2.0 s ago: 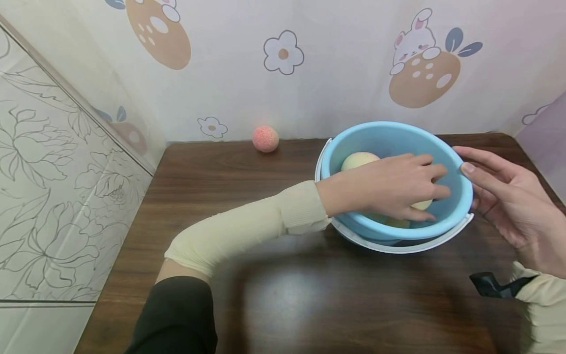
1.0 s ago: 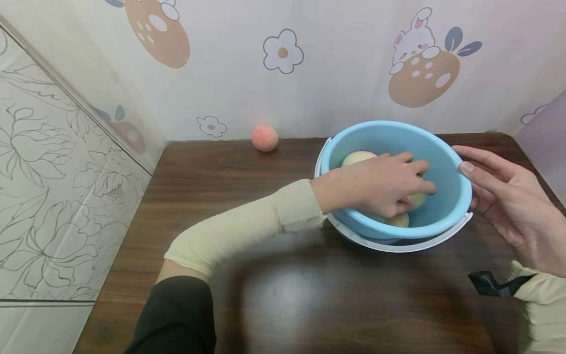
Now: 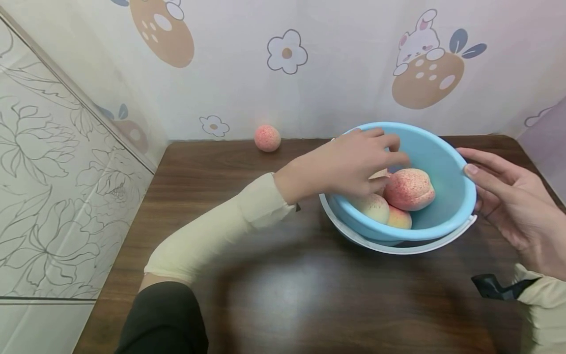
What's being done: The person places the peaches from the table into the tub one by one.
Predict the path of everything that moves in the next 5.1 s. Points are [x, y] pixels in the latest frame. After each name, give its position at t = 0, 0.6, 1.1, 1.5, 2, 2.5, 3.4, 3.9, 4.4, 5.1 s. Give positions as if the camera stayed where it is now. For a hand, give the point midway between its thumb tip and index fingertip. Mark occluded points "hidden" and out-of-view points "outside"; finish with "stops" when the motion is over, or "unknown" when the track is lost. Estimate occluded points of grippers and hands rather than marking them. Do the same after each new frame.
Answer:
pink speckled round peach: [267, 138] [267, 138] [267, 138] [267, 138] [267, 138] [267, 138] [267, 138] [268, 140] [269, 146] [271, 152]
left hand: [409, 173] [388, 154] [364, 136] [342, 127] [318, 120] [297, 118] [285, 127] [285, 133] [288, 142] [290, 147]

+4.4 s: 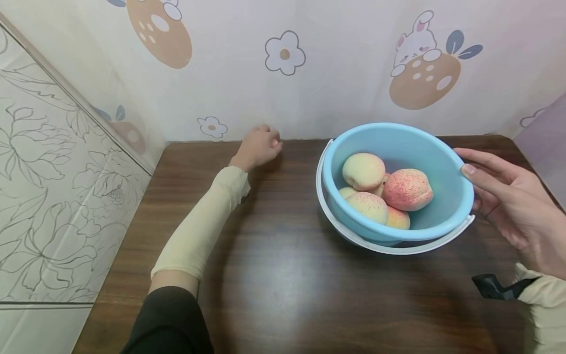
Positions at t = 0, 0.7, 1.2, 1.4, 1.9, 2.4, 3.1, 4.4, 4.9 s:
pink speckled round peach: [268, 147] [269, 153] [273, 150] hidden hidden hidden hidden [359, 182] [359, 177]
left hand: [286, 143] [289, 148] [294, 147] [298, 145] [306, 141] [313, 135] [344, 134] [392, 162] [376, 154]

